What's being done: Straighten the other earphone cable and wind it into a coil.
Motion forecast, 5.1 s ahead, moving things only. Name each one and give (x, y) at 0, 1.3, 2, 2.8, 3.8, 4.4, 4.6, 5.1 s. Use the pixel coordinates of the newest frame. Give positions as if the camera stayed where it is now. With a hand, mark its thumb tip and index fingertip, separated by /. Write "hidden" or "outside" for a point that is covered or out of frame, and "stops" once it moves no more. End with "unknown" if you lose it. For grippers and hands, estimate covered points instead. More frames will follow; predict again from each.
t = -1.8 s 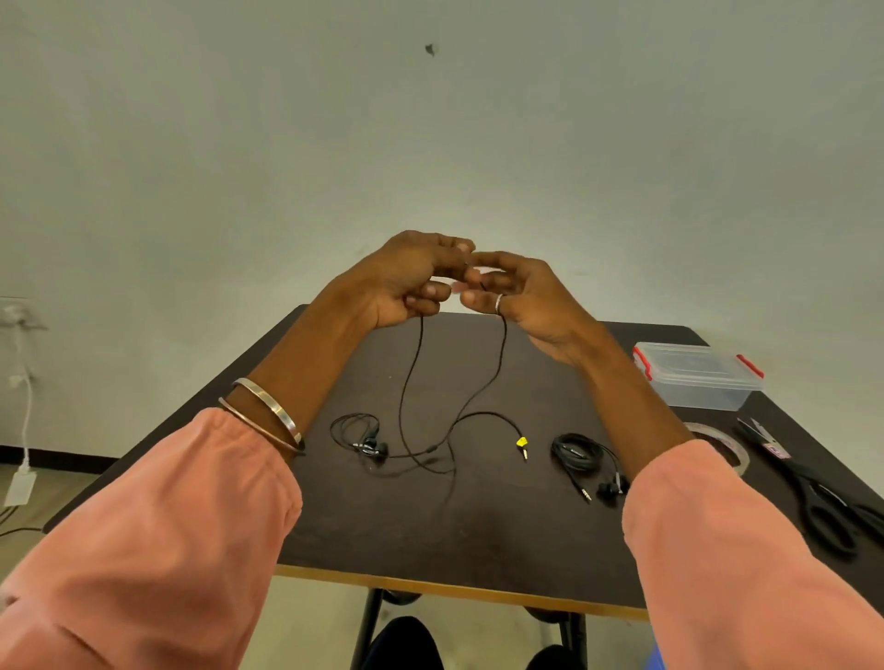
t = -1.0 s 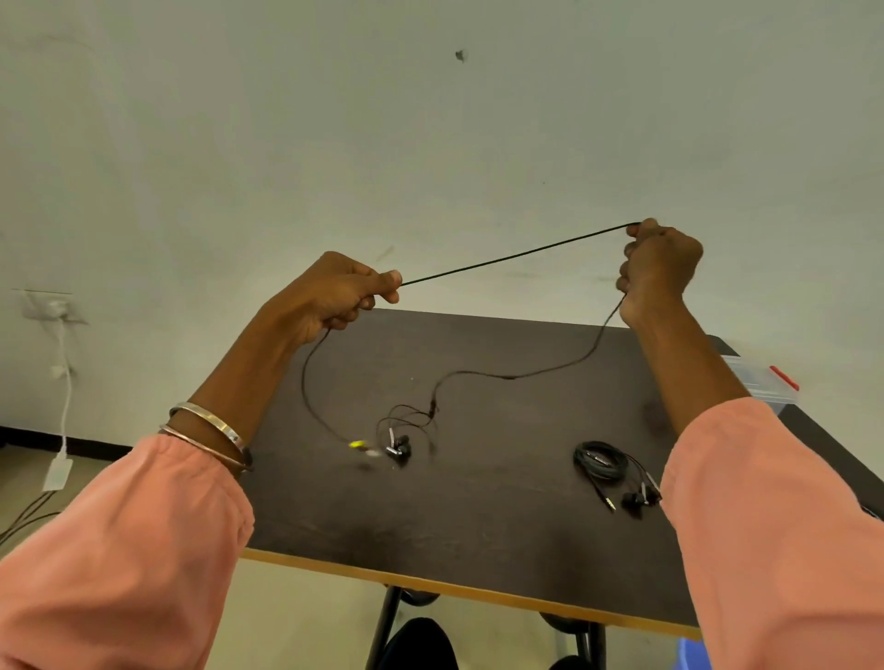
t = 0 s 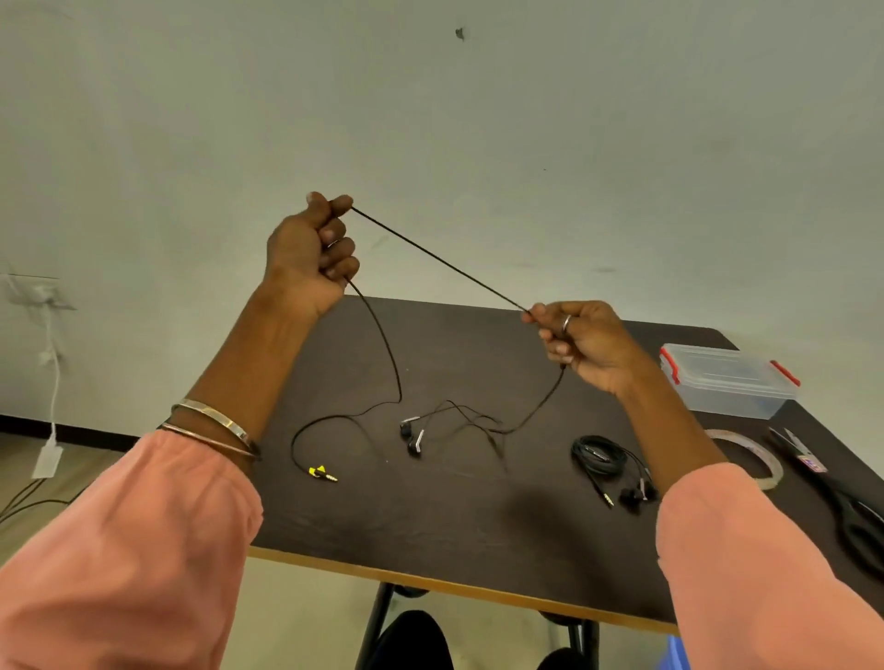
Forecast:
black earphones with yellow tag: (421, 352) (426, 343) (424, 310) (464, 368) (465, 381) (479, 379) (479, 376) (504, 376)
left hand: (321, 196)/(350, 206) (405, 267)/(414, 297) (362, 224)/(391, 230) (478, 309)/(487, 337) (460, 318)/(463, 325) (446, 339)/(449, 357) (448, 342)/(453, 359) (452, 352)/(454, 372)
right hand: (531, 310)/(525, 323) (519, 328)/(511, 328) (536, 334)/(534, 320) (500, 342)/(505, 300) (473, 338)/(468, 326) (512, 350)/(505, 311) (457, 360)/(447, 353) (527, 360)/(528, 319)

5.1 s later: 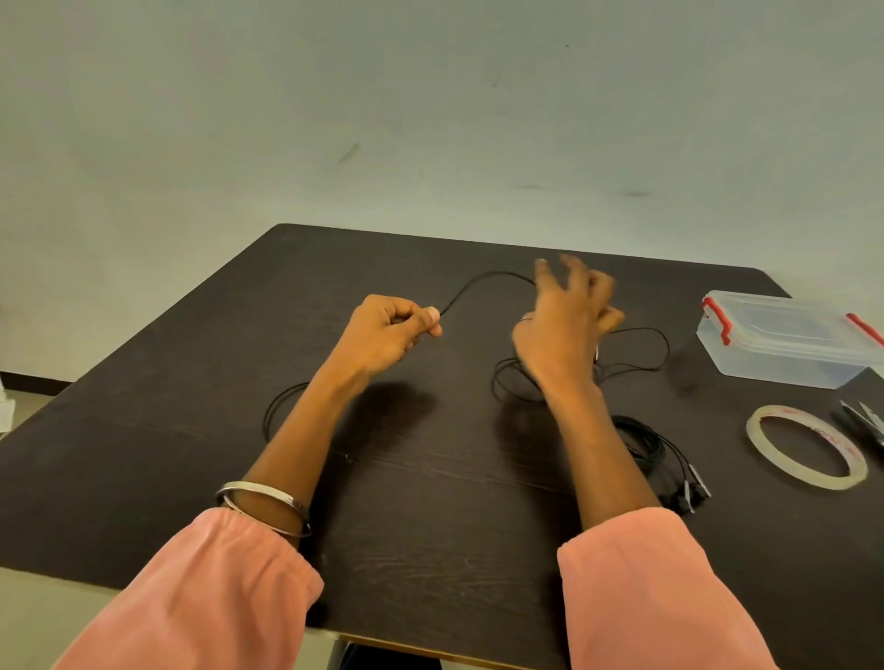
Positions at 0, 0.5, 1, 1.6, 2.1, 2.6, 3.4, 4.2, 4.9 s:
black earphones with yellow tag: (504, 338) (525, 355) (524, 350) (513, 354) (520, 353) (517, 348) (515, 363) (495, 348) (500, 360)
left hand: (436, 307)/(437, 334) (435, 308)/(434, 327) (434, 318)/(437, 333) (438, 315)/(445, 339) (433, 324)/(455, 302) (409, 315)/(402, 288) (455, 364)/(480, 324) (400, 289)/(407, 259) (426, 335)/(438, 295)
right hand: (535, 317)/(538, 261) (477, 324)/(450, 271) (561, 308)/(547, 298) (495, 308)/(480, 306) (499, 320)/(485, 309) (427, 354)/(427, 361) (469, 312)/(473, 310) (422, 343)/(427, 356) (444, 315)/(444, 322)

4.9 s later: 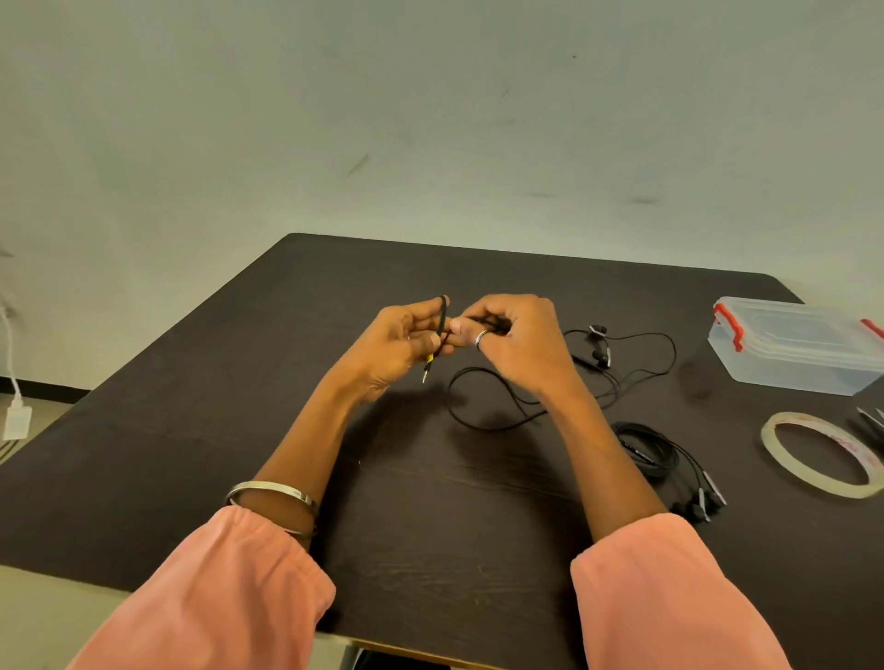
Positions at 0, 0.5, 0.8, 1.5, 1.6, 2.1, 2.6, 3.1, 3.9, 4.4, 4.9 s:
black earphones with yellow tag: (511, 366) (511, 369) (506, 361) (467, 348) (468, 348) (461, 344) (488, 356) (485, 340) (443, 335) (441, 338) (475, 351)
left hand: (437, 341)/(449, 302) (460, 357)/(490, 328) (456, 328)/(485, 322) (400, 297)/(421, 284) (399, 298)/(420, 287) (407, 311)/(430, 301) (466, 354)/(495, 346) (456, 318)/(489, 315) (409, 303)/(435, 297) (414, 312)/(439, 306) (469, 344)/(499, 336)
right hand: (456, 322)/(456, 328) (476, 313)/(484, 313) (494, 297)/(491, 305) (430, 366)/(425, 373) (434, 363)/(426, 371) (438, 345)/(435, 350) (478, 305)/(477, 308) (501, 286)/(490, 294) (436, 364)/(432, 364) (443, 353)/(445, 359) (482, 291)/(487, 312)

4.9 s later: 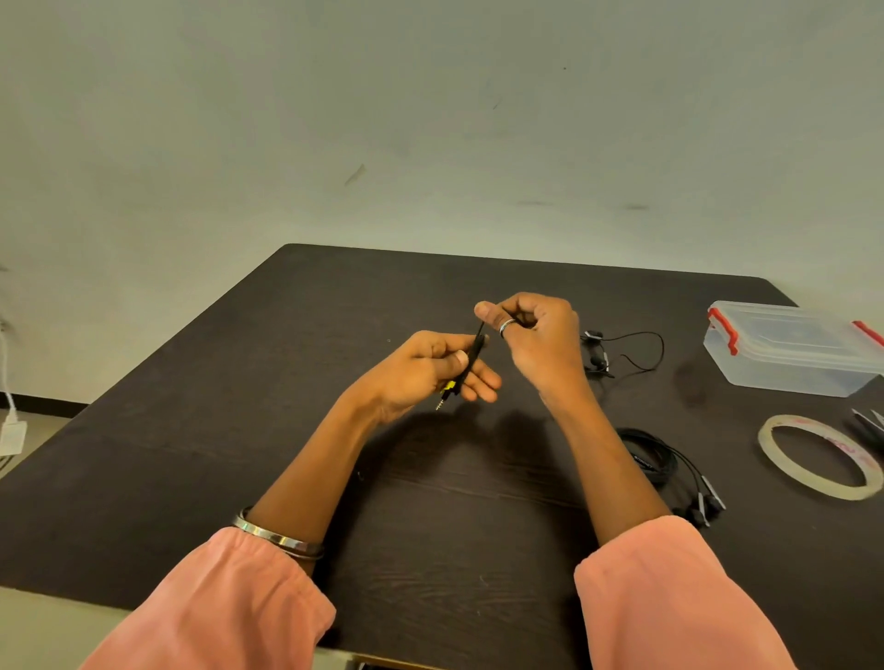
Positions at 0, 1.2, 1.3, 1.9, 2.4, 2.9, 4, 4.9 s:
black earphones with yellow tag: (472, 359) (401, 320) (400, 324) (452, 351) (463, 357) (435, 328) (424, 350) (460, 381)
left hand: (466, 353)/(496, 345) (374, 292)/(393, 279) (371, 292)/(389, 280) (445, 342)/(473, 338) (457, 335)/(489, 346) (421, 305)/(452, 307) (430, 329)/(447, 341) (464, 356)/(477, 387)
right hand: (478, 300)/(483, 321) (440, 369)/(425, 348) (442, 374)/(421, 363) (457, 336)/(465, 342) (481, 309)/(485, 316) (474, 326)/(464, 325) (425, 370)/(422, 370) (486, 345)/(475, 338)

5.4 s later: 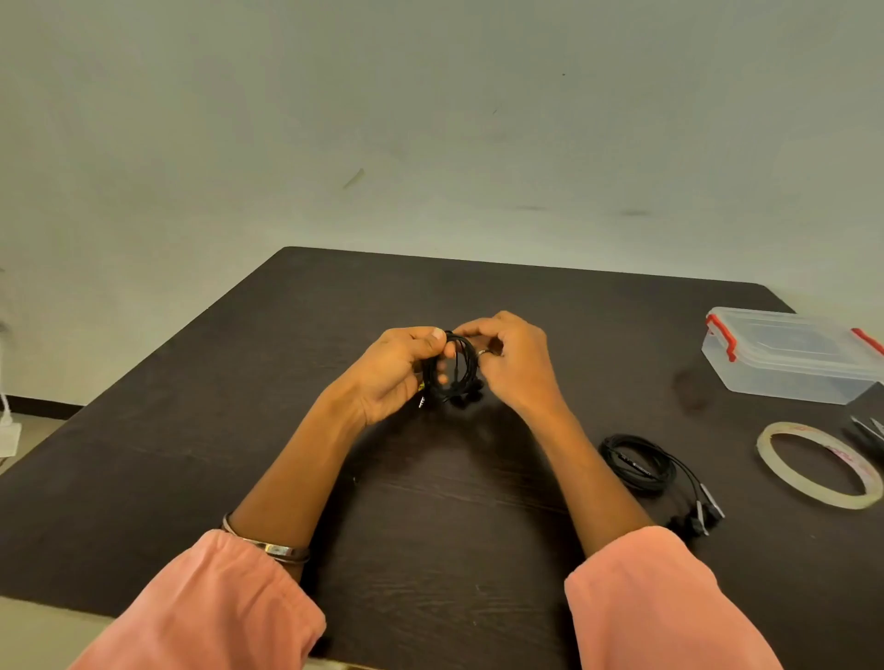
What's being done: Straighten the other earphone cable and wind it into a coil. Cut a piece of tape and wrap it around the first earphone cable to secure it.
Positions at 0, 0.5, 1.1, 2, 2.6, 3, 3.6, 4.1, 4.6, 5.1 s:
black earphones with yellow tag: (453, 369) (450, 365) (455, 371) (460, 363) (452, 350) (443, 352) (473, 375) (505, 459) (509, 466) (509, 467)
roll of clear tape: (819, 464) (819, 464) (819, 464) (819, 464) (819, 464) (819, 464) (819, 464) (819, 464) (819, 464) (803, 452)
left hand: (445, 335)/(456, 356) (438, 332)/(454, 351) (439, 337)/(445, 363) (441, 333)/(461, 349) (427, 321)/(442, 333) (429, 321)/(435, 330) (453, 357)/(458, 361) (495, 427)/(492, 431) (496, 420)/(493, 419) (610, 407)/(616, 406)
right hand: (477, 348)/(453, 331) (468, 317)/(446, 350) (455, 369)/(450, 358) (466, 329)/(453, 322) (483, 342)/(487, 325) (439, 362)/(448, 325) (497, 366)/(490, 351) (532, 448)/(538, 448) (545, 443)/(562, 447) (773, 462)/(775, 468)

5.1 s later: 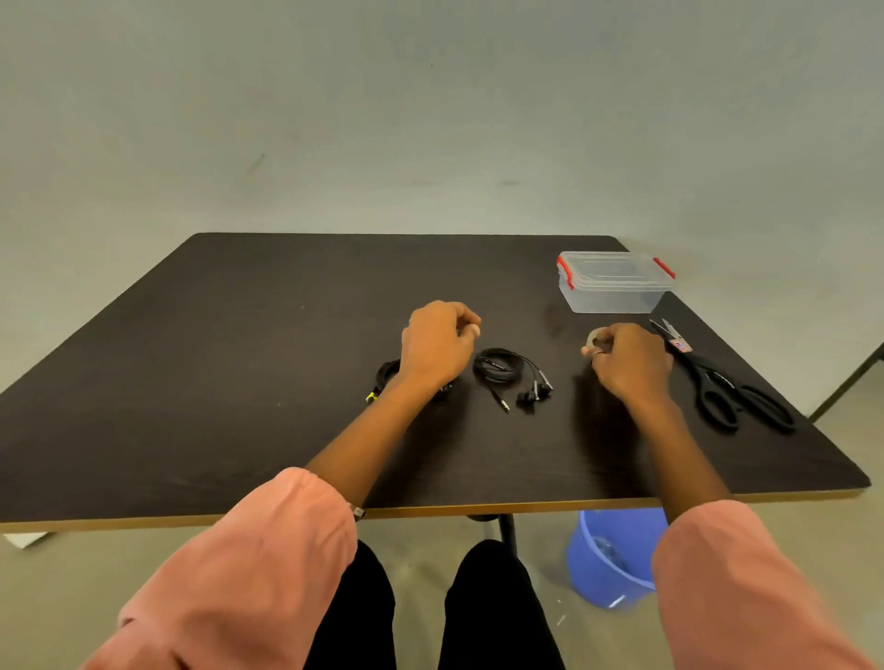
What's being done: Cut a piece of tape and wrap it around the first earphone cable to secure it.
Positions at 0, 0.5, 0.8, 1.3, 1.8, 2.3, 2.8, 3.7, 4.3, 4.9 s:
roll of clear tape: (610, 343) (529, 317) (470, 300) (459, 311) (459, 313) (457, 314) (459, 314) (461, 314) (462, 319) (475, 320)
left hand: (472, 323)/(478, 323) (504, 318)/(502, 305) (450, 300)/(449, 298) (440, 318)/(440, 320) (439, 324)/(439, 323) (442, 321)/(441, 325) (438, 320)/(434, 319) (442, 324)/(440, 312) (446, 325)/(444, 317) (456, 329)/(447, 324)
right hand: (587, 349)/(589, 354) (524, 325)/(523, 320) (457, 310)/(458, 303) (457, 327)/(452, 318) (458, 328)/(453, 320) (455, 332)/(449, 323) (453, 327)/(450, 319) (459, 328)/(456, 322) (460, 336)/(458, 329) (482, 334)/(476, 329)

